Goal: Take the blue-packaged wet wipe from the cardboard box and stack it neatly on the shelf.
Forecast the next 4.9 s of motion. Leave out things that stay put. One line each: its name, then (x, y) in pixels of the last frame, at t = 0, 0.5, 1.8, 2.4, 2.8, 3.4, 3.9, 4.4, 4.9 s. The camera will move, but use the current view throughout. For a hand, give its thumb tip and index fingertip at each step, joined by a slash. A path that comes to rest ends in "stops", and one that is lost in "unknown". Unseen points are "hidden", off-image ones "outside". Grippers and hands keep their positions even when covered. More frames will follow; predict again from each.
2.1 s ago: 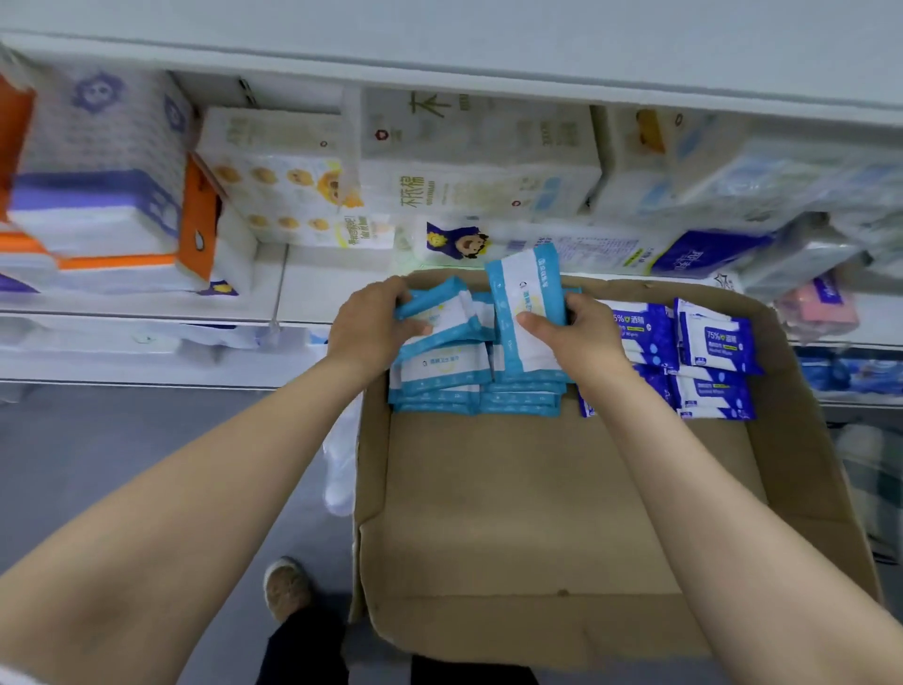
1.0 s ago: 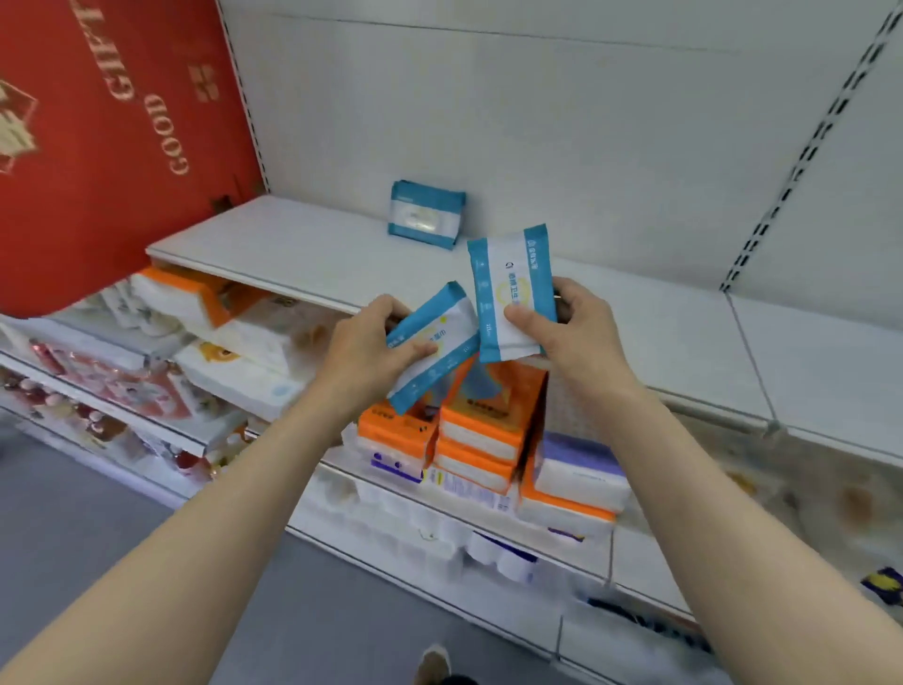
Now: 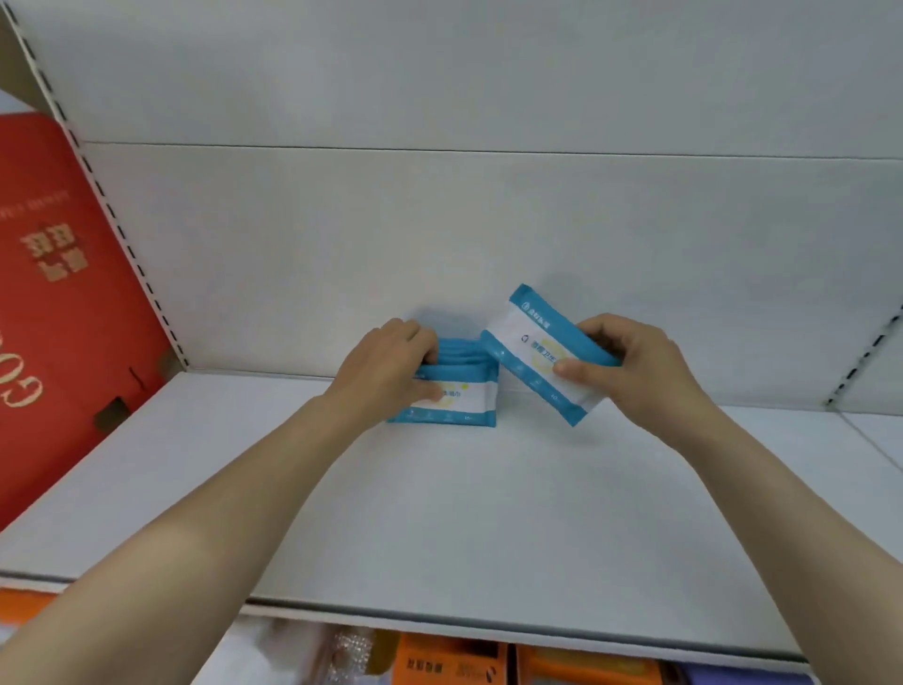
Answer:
blue and white wet wipe pack: (547, 353) (429, 404) (427, 381) stops
left hand: (440, 389)/(428, 363) (422, 387)/(414, 329) (790, 569)/(734, 430) unknown
right hand: (555, 365)/(563, 346) (440, 414)/(450, 386) outside unknown

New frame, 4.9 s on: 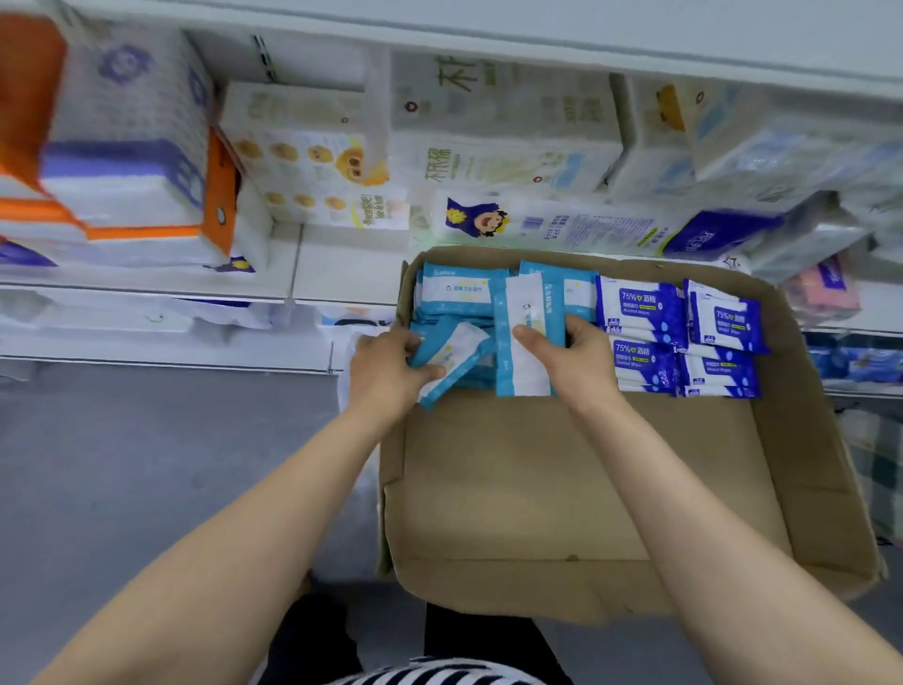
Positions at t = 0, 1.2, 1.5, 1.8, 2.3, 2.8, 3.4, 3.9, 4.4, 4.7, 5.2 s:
blue and white wet wipe pack: (451, 359) outside outside outside hidden hidden hidden hidden hidden hidden hidden
blue and white wet wipe pack: (528, 333) outside outside outside outside outside outside stops
left hand: (445, 368)/(422, 351) outside outside outside outside outside outside unknown
right hand: (517, 330)/(525, 321) outside outside outside outside outside outside unknown

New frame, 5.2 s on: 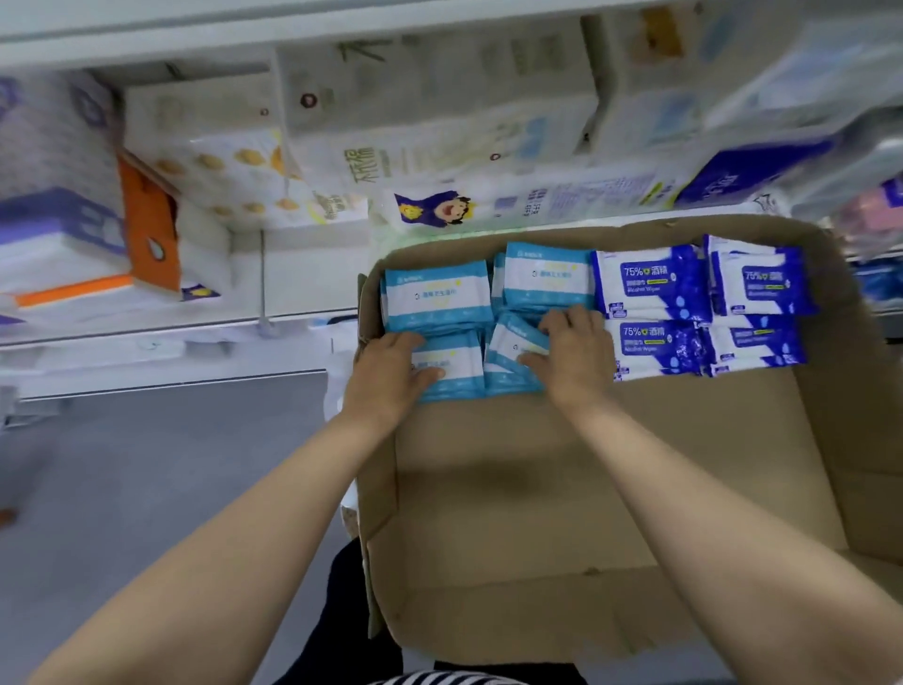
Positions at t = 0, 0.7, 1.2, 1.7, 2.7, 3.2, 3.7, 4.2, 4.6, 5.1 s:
blue and white wet wipe pack: (440, 363) (444, 394) (8, 402) outside outside hidden hidden hidden hidden hidden
blue and white wet wipe pack: (525, 349) (528, 372) (70, 345) outside outside outside outside outside stops
left hand: (437, 369)/(420, 340) (445, 399)/(416, 378) outside outside outside outside outside outside unknown
right hand: (522, 353)/(546, 334) (524, 357)/(542, 346) (73, 343)/(83, 310) outside unknown

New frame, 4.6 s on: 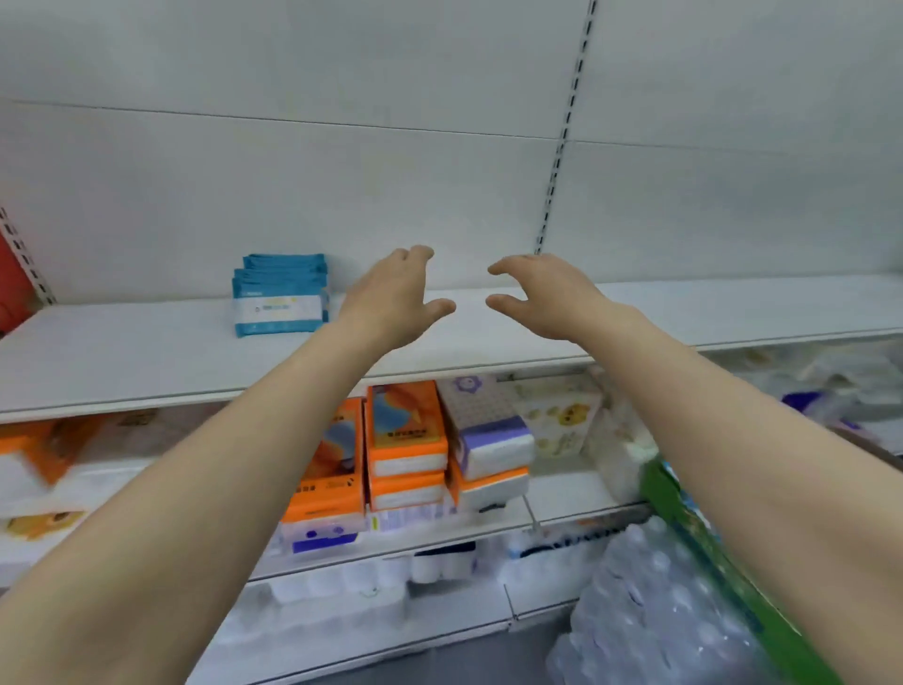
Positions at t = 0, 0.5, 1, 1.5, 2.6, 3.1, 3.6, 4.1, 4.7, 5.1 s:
blue and white wet wipe pack: hidden (706, 518) (706, 518) (706, 518) (740, 523) (684, 481) (497, 462) (293, 339) (285, 310) hidden
blue and white wet wipe pack: hidden (757, 509) (757, 509) (757, 509) (797, 489) (714, 442) (536, 376) (355, 260) (341, 239) (266, 301)
left hand: (452, 299)/(428, 245) (797, 368)/(762, 314) (802, 438)/(776, 414) (749, 500)/(717, 479) (747, 523)/(725, 518) (696, 481)/(670, 475) (510, 466)/(475, 458) (289, 335)/(267, 322) (279, 308)/(266, 288) (217, 263)/(213, 250)
right hand: (491, 293)/(491, 267) (845, 366)/(833, 331) (861, 442)/(850, 425) (769, 503)/(758, 488) (803, 496)/(794, 490) (722, 453)/(711, 443) (543, 390)/(541, 371) (359, 272)/(373, 264) (350, 250)/(366, 243) (282, 302)/(288, 284)

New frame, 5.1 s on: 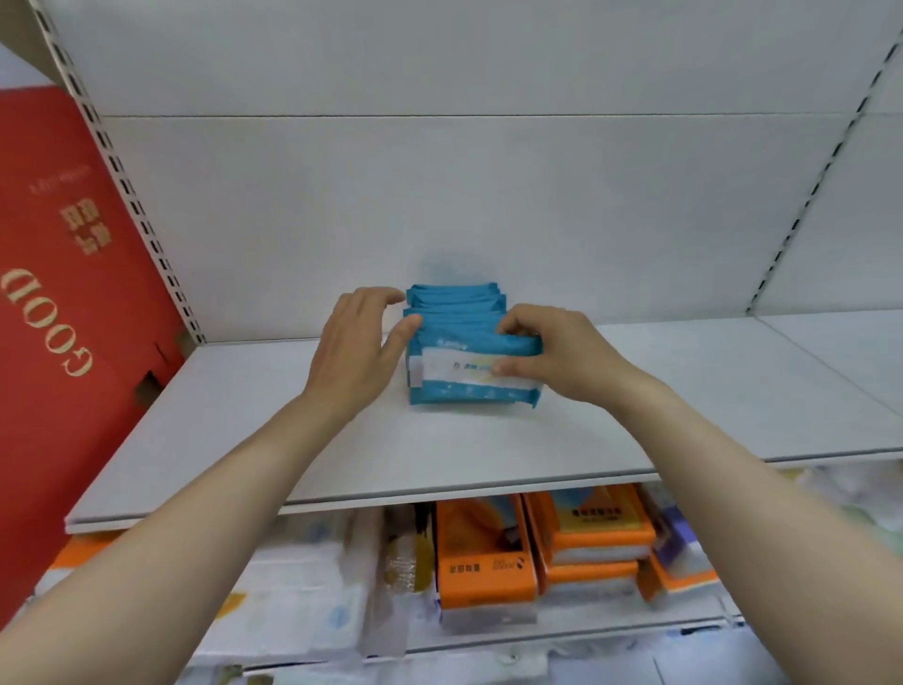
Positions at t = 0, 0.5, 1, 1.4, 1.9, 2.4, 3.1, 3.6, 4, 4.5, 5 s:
left hand: (414, 317)/(400, 294) (463, 403)/(451, 318) (466, 396)/(450, 319) (573, 369)/(527, 308) outside outside outside outside outside outside outside
right hand: (492, 367)/(496, 341) (473, 408)/(471, 323) (474, 398)/(474, 321) (625, 356)/(618, 300) outside outside outside outside outside outside outside

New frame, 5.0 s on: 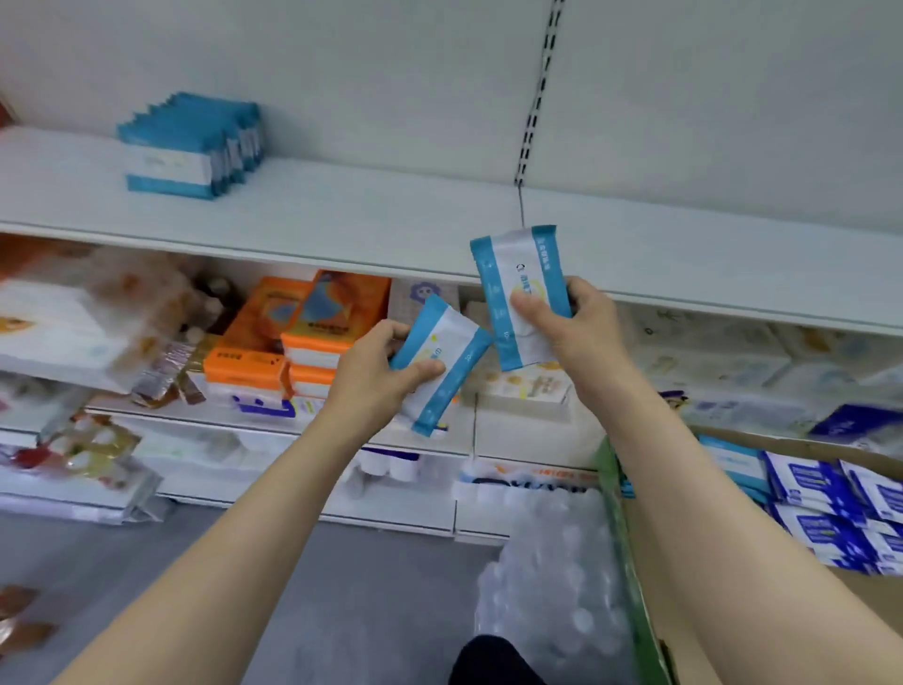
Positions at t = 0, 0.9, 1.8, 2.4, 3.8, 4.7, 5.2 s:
blue and white wet wipe pack: (439, 363) (316, 143) (315, 140) (302, 114) hidden hidden hidden
blue and white wet wipe pack: (523, 295) (373, 111) (358, 98) (291, 129) (244, 114) hidden hidden
left hand: (441, 364)/(422, 344) (323, 139)/(315, 125) (294, 151)/(298, 122) (241, 101)/(243, 103) (364, 113)/(354, 81) outside (760, 429)/(743, 402)
right hand: (517, 296)/(527, 293) (379, 117)/(397, 104) (376, 115)/(394, 105) (312, 142)/(316, 128) (427, 118)/(443, 88) outside (790, 457)/(785, 436)

